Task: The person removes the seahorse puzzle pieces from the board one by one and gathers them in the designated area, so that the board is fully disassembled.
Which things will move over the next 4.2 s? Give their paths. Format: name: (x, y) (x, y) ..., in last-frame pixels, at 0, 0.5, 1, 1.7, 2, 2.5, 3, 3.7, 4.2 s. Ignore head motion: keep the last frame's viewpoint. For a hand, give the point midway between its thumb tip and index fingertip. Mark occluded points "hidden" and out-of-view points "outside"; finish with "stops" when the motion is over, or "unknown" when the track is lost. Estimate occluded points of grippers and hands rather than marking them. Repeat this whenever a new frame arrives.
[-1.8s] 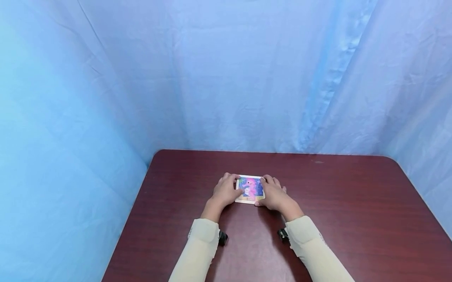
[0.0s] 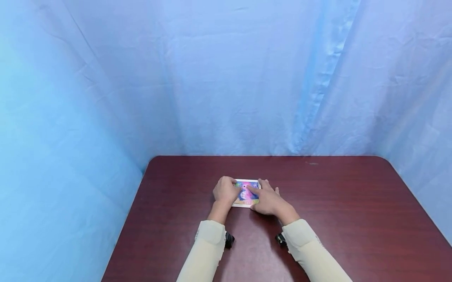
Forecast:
teal and blue corner puzzle piece: (239, 185) (239, 185) (239, 184) (237, 180) (230, 180) (214, 180) (203, 184) stops
left hand: (241, 185) (241, 185) (241, 184) (239, 180) (233, 178) (217, 177) (207, 180) stops

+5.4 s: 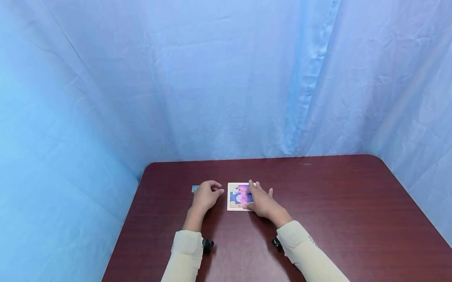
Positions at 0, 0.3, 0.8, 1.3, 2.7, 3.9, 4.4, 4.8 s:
pink seahorse head puzzle piece: (242, 189) (242, 189) (242, 189) (242, 189) (241, 188) (234, 185) (226, 185) (219, 186)
left hand: (226, 188) (231, 189) (237, 189) (239, 188) (242, 190) (234, 187) (227, 184) (221, 183)

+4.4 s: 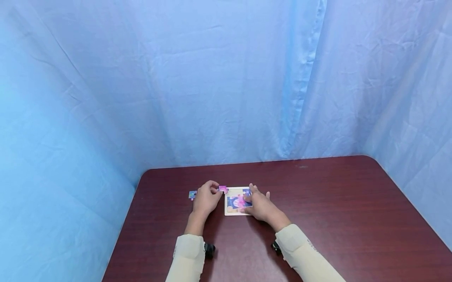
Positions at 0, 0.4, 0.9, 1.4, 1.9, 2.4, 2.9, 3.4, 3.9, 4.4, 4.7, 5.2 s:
pink seahorse head puzzle piece: (223, 189) (216, 190) (210, 192) (205, 193) stops
left hand: (224, 187) (218, 187) (212, 190) (205, 191) (204, 190) (205, 190) (207, 192) (212, 191) (228, 193) (234, 198) stops

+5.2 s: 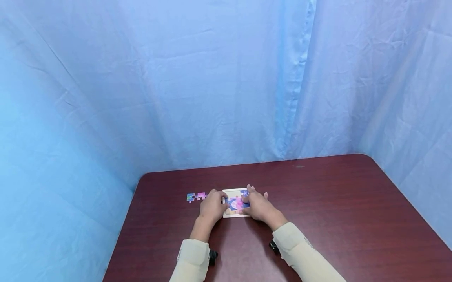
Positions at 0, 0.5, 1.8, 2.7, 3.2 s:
blue and white edge puzzle piece: (230, 202) (229, 201) (227, 200) (206, 201) (198, 205)
left hand: (232, 200) (231, 200) (228, 198) (209, 197) (200, 199)

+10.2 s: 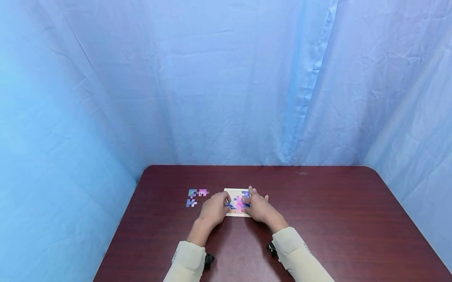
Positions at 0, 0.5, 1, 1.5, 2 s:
blue and sandy corner puzzle piece: (230, 208) (225, 205) (218, 206) (209, 207) (201, 208)
left hand: (233, 204) (230, 204) (222, 203) (213, 204) (205, 205)

